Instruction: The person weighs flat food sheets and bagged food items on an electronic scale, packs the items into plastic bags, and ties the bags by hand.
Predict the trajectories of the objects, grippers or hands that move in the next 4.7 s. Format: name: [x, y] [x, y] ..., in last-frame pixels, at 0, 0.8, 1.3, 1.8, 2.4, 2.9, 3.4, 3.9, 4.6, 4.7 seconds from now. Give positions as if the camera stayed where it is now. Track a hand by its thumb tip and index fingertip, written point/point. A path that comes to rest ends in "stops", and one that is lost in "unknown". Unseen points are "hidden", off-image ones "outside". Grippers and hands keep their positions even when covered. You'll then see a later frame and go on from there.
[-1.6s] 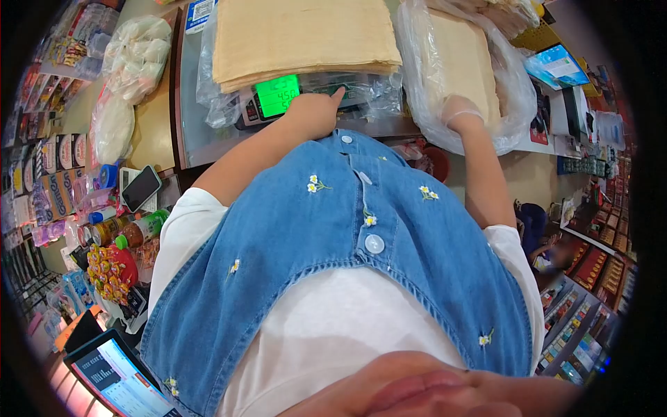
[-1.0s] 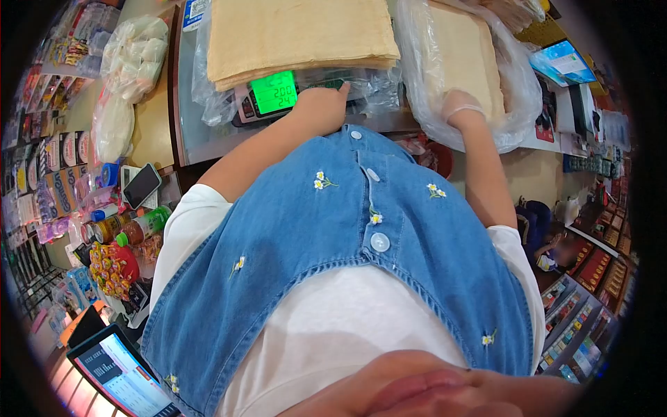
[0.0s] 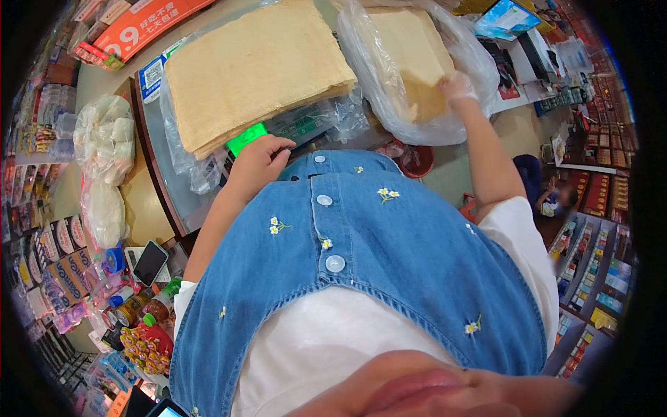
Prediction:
stack of tofu sheets: [258, 75] [258, 75] [258, 75] [258, 75] [258, 75] [261, 71] [273, 88] [284, 72] [323, 77] [313, 83]
single tofu sheet: [412, 60] [242, 46] [255, 69] [255, 69] [255, 69] [261, 65] [273, 82] [287, 68] hidden hidden
clear plastic bag: [336, 117] [336, 117] [336, 117] [336, 117] [336, 117] [336, 117] [254, 24] [224, 28] [245, 40] [255, 46]
left hand: [286, 152]/[290, 146] [176, 97]/[156, 89] [177, 106]/[154, 93] [206, 99]/[185, 82] [171, 110]/[159, 117] [191, 120]/[191, 128] [193, 151]/[197, 152] [262, 94]/[260, 77] [243, 74]/[259, 73] [268, 84]/[272, 82]
right hand: [443, 78]/[445, 76] outside [375, 15]/[380, 8] [411, 103]/[415, 94] [363, 48]/[371, 29] [324, 42]/[318, 42] [340, 75]/[329, 74] [316, 83]/[320, 80] [353, 73]/[336, 70] [342, 80]/[324, 73]

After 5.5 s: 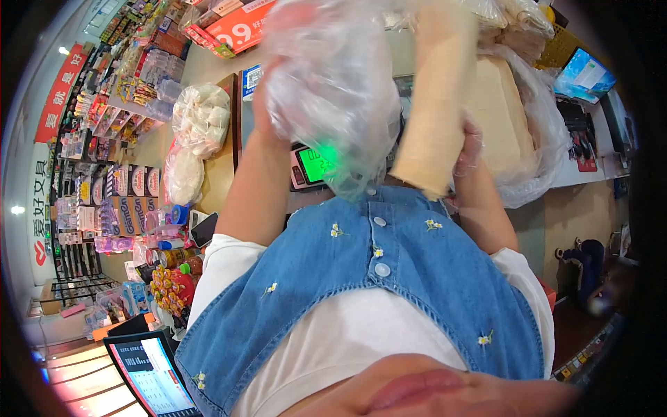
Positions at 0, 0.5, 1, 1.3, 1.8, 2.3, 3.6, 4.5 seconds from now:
stack of tofu sheets: [436, 99] [507, 123] [489, 148] [429, 179] [360, 166] [315, 83] [283, 108] [283, 108]
clear plastic bag: [333, 94] [340, 105] [335, 111] [286, 133] [266, 116] [303, 135] [295, 110] [302, 111]
left hand: [285, 65]/[312, 56] [250, 119]/[270, 118] [266, 120]/[270, 118] [202, 103]/[212, 79] [221, 131]/[235, 107] [263, 238]/[288, 222] [359, 185]/[374, 158] [329, 179]/[323, 154]
right hand: [459, 103]/[436, 94] [501, 103]/[462, 86] [478, 124]/[432, 108] [427, 158]/[383, 147] [399, 160]/[376, 145] [326, 92]/[318, 93] [343, 180]/[335, 118] [325, 160]/[331, 160]

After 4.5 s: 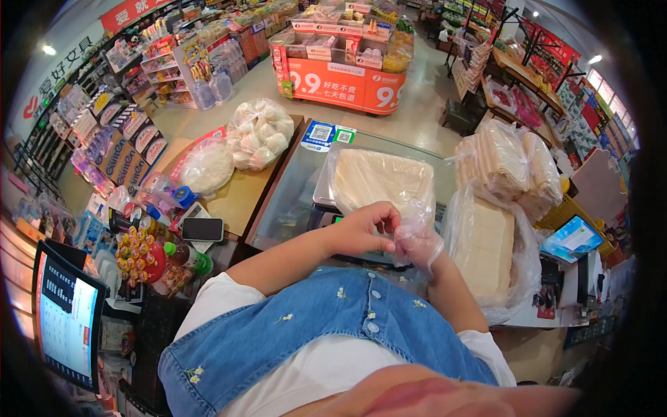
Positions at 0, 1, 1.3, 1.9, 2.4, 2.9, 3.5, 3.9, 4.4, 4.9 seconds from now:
stack of tofu sheets: [384, 182] [388, 181] [387, 185] [387, 171] [388, 174] [388, 174] [388, 174] [388, 174] [388, 174] [409, 195]
clear plastic bag: [384, 190] [383, 190] [385, 190] [383, 177] [384, 182] [385, 180] [384, 179] [384, 182] [387, 185] [403, 201]
left hand: [393, 247]/[396, 228] [364, 190]/[366, 189] [363, 164]/[360, 165] [379, 186]/[383, 171] [371, 177]/[368, 186] [378, 207]/[374, 197] [373, 198]/[380, 190] [372, 200]/[381, 194] [378, 206]/[382, 203] [375, 185]/[371, 177]
right hand: [394, 234]/[390, 236] [421, 225]/[422, 223] [424, 194]/[423, 188] [393, 192]/[390, 176] [430, 196]/[422, 222] [398, 220]/[389, 220] [366, 213]/[360, 201] [376, 220]/[375, 219] [392, 209]/[395, 210] [414, 241]/[409, 247]

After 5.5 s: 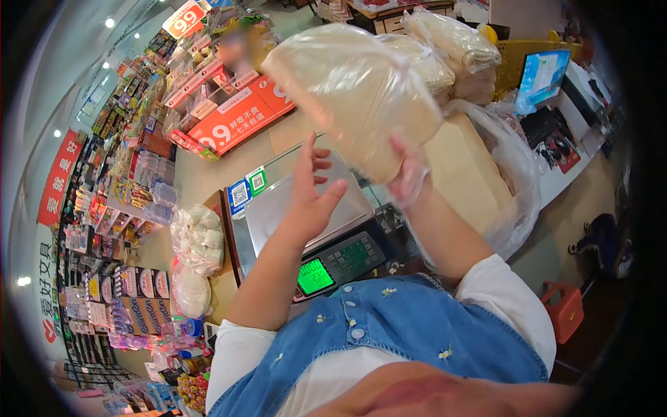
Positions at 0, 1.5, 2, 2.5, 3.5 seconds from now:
bundle of plastic bags: hidden outside [331, 356] [328, 354] [293, 344]
left hand: [345, 184]/[329, 148] [305, 380]/[307, 377] [331, 368]/[331, 365] [326, 373]/[325, 369] [290, 378]/[288, 365]
right hand: [394, 133]/[379, 124] [325, 286]/[330, 282] [368, 271]/[375, 267] [362, 280]/[372, 276] [338, 291]/[337, 285]

